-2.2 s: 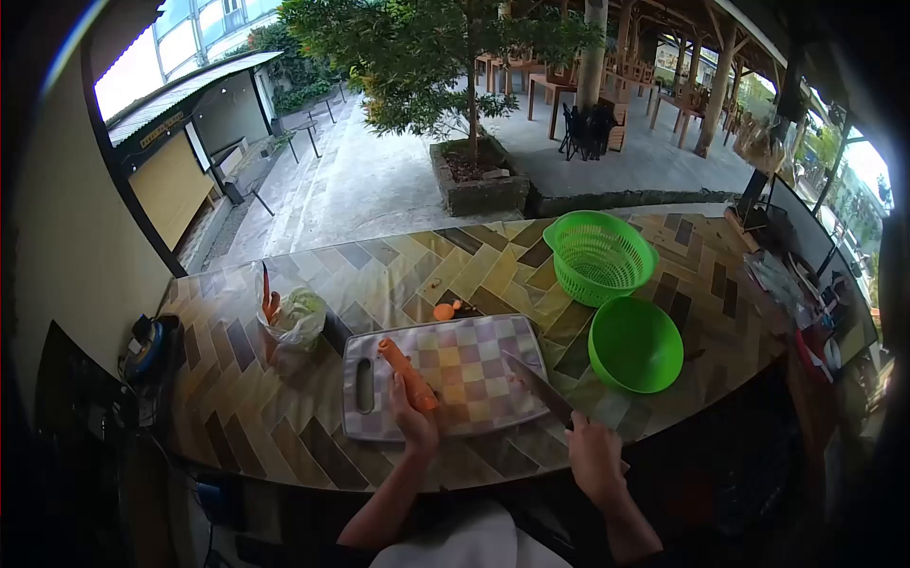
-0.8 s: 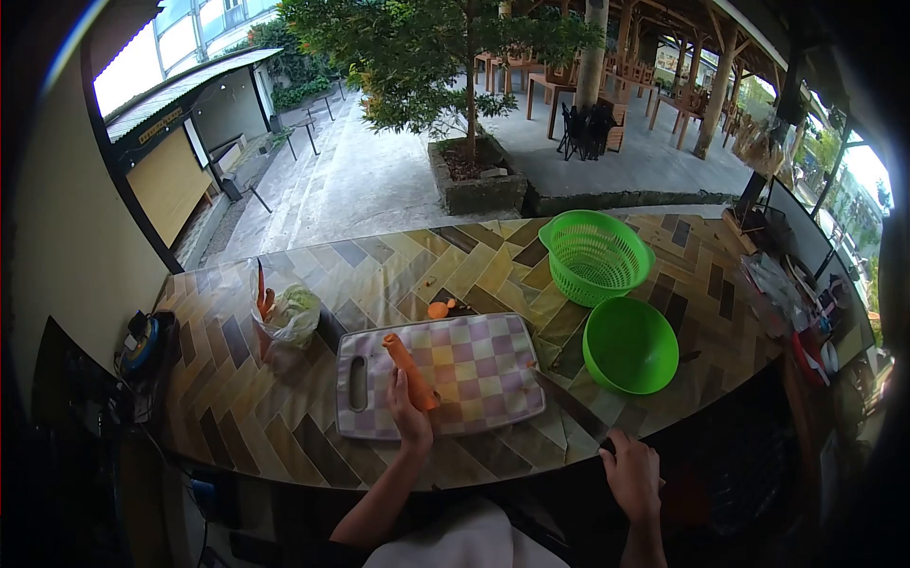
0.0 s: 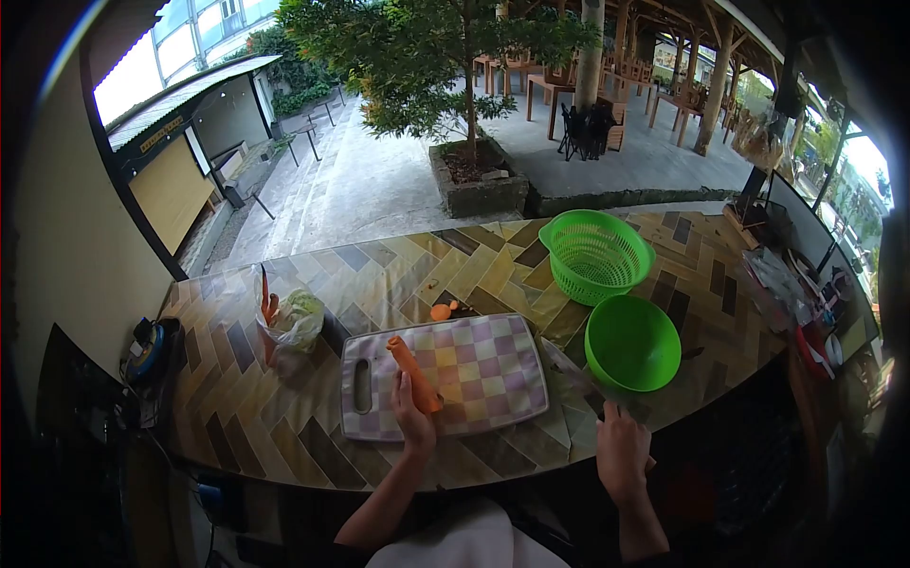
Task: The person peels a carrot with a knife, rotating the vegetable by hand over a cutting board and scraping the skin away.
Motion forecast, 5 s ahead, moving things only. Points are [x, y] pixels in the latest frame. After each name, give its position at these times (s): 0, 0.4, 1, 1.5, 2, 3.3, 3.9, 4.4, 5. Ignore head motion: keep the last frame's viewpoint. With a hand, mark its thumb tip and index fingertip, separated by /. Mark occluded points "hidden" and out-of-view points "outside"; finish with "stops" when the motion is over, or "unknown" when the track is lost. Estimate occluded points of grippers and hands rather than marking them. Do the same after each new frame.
large orange carrot: [415, 375] [414, 376] [428, 371] [456, 376] stops
black-handled kitchen knife: [586, 385] [564, 396] [560, 371] [438, 431] [425, 429] [426, 426] [431, 421] [432, 419] [459, 386]
left hand: [400, 377]/[403, 365] [400, 378]/[405, 366] [410, 369]/[426, 359] [440, 372]/[469, 364] [441, 376]/[473, 367] [441, 377]/[470, 369] [443, 377]/[470, 368] [444, 376]/[471, 368] [437, 379]/[468, 369]
right hand: [595, 424]/[602, 416] [580, 427]/[590, 420] [569, 407]/[581, 408] [471, 453]/[470, 403] [462, 452]/[449, 408] [465, 449]/[453, 408] [464, 447]/[456, 407] [463, 447]/[457, 405] [485, 424]/[481, 385]

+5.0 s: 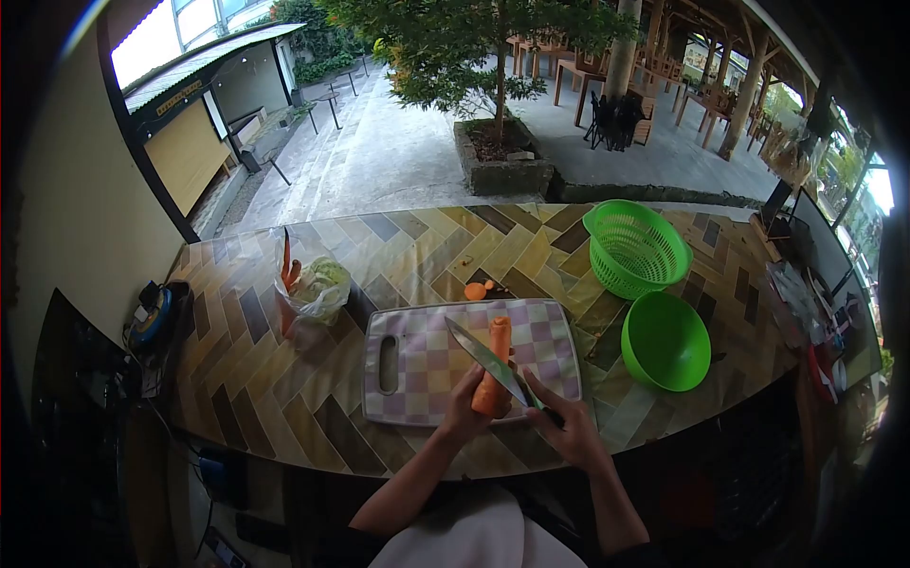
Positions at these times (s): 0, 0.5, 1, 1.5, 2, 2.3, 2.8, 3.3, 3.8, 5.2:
black-handled kitchen knife: [502, 372] [583, 342] [597, 324] [479, 404] [475, 408] [475, 410] [471, 405] [473, 401] [471, 393] [471, 384]
right hand: [527, 414]/[526, 373] [587, 373]/[587, 368] [591, 368]/[600, 369] [517, 435]/[518, 389] [511, 437]/[508, 394] [510, 438]/[504, 394] [502, 435]/[495, 397] [502, 430]/[498, 390] [502, 425]/[497, 384] [500, 417]/[498, 374]

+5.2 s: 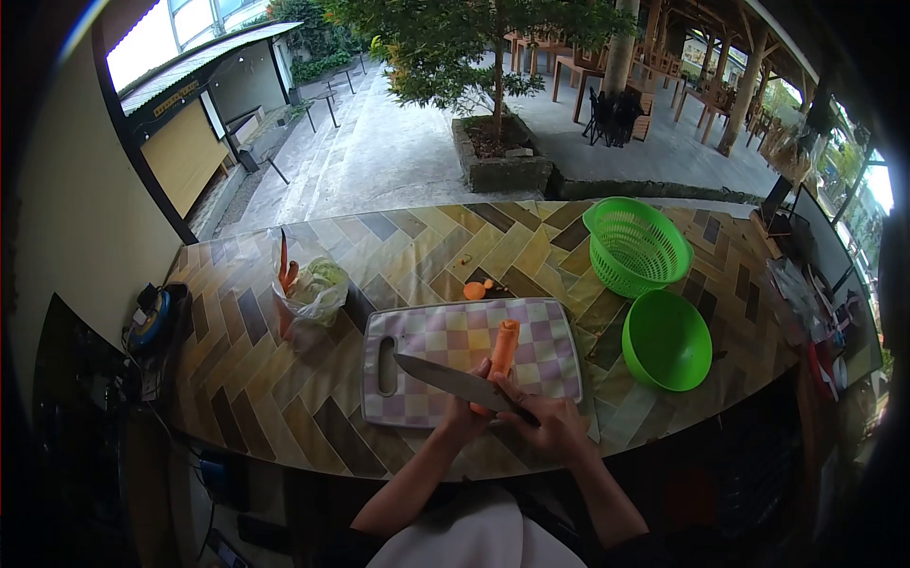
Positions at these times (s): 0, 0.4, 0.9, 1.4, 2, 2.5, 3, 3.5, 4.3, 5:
black-handled kitchen knife: [471, 386] [472, 384] [475, 381] [479, 371] [488, 379] [486, 377] [485, 369] [491, 368] [486, 378] [491, 367]
right hand: [501, 419]/[498, 376] [502, 417]/[501, 372] [507, 414]/[506, 365] [508, 407]/[507, 363] [520, 411]/[524, 359] stops

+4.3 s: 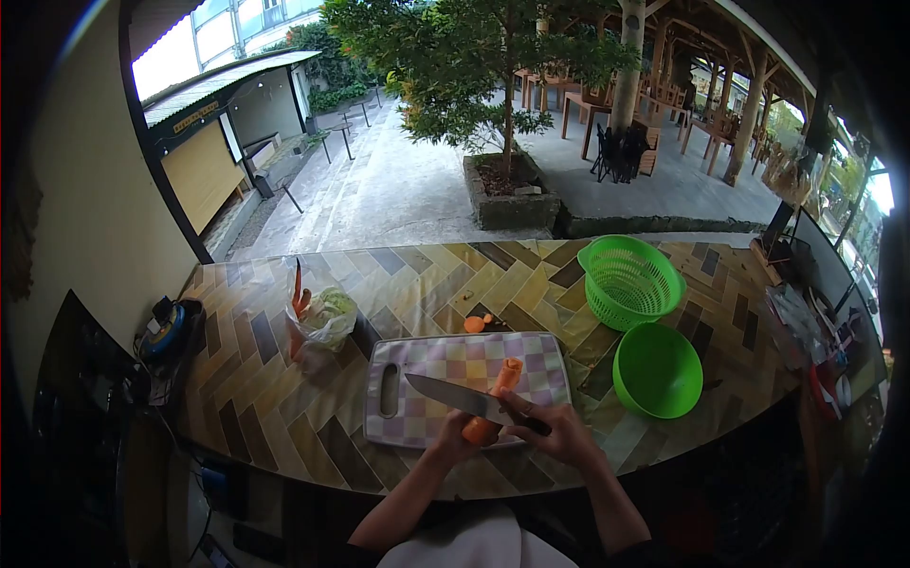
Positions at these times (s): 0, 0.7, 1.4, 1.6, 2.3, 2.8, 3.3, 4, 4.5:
black-handled kitchen knife: [478, 402] [483, 392] [483, 388] [486, 384] [489, 384] [493, 376] [500, 375] [498, 375] [553, 354]
left hand: [473, 402]/[493, 404] [479, 403]/[496, 401] [473, 400]/[492, 398] [476, 398]/[495, 398] [478, 400]/[498, 406] [485, 397]/[504, 409] [480, 393]/[502, 402] [485, 403]/[508, 412] [483, 391]/[515, 390]
right hand: [508, 434]/[505, 388] [506, 429]/[507, 388] [508, 424]/[508, 385] [507, 420]/[508, 380] [514, 421]/[520, 373] [517, 414]/[519, 373] [521, 412]/[528, 369] [519, 414]/[524, 371] [560, 384]/[562, 357]

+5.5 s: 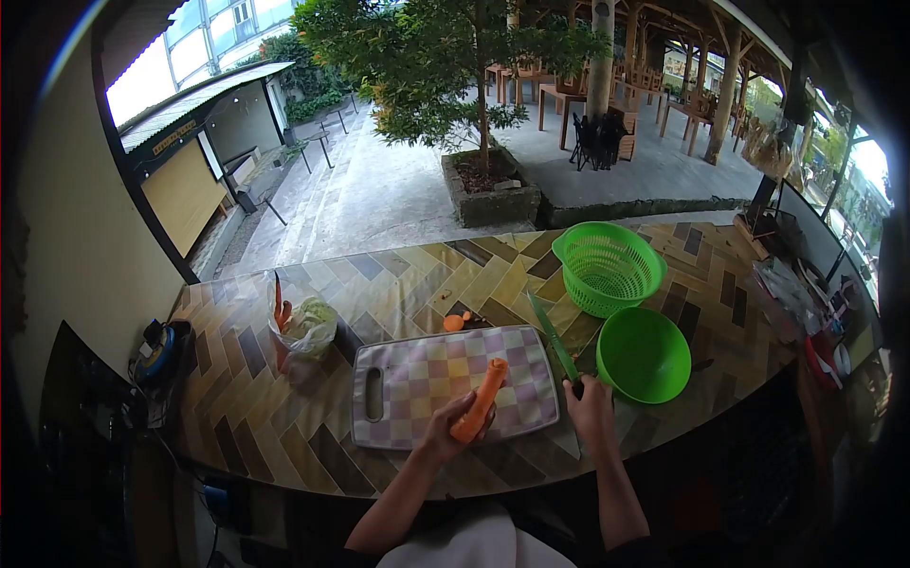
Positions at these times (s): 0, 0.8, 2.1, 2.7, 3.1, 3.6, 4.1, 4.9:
large orange carrot: [483, 399] [468, 386] [459, 384] stops
black-handled kitchen knife: [560, 352] [454, 430] [441, 435] [442, 432] [440, 434] [445, 425] [439, 434] [437, 431]
left hand: [467, 392]/[498, 391] [452, 381]/[481, 368] [442, 380]/[472, 363] stops
right hand: [568, 385]/[577, 390] [486, 453]/[497, 413] [474, 457]/[471, 417] [472, 457]/[471, 417] stops

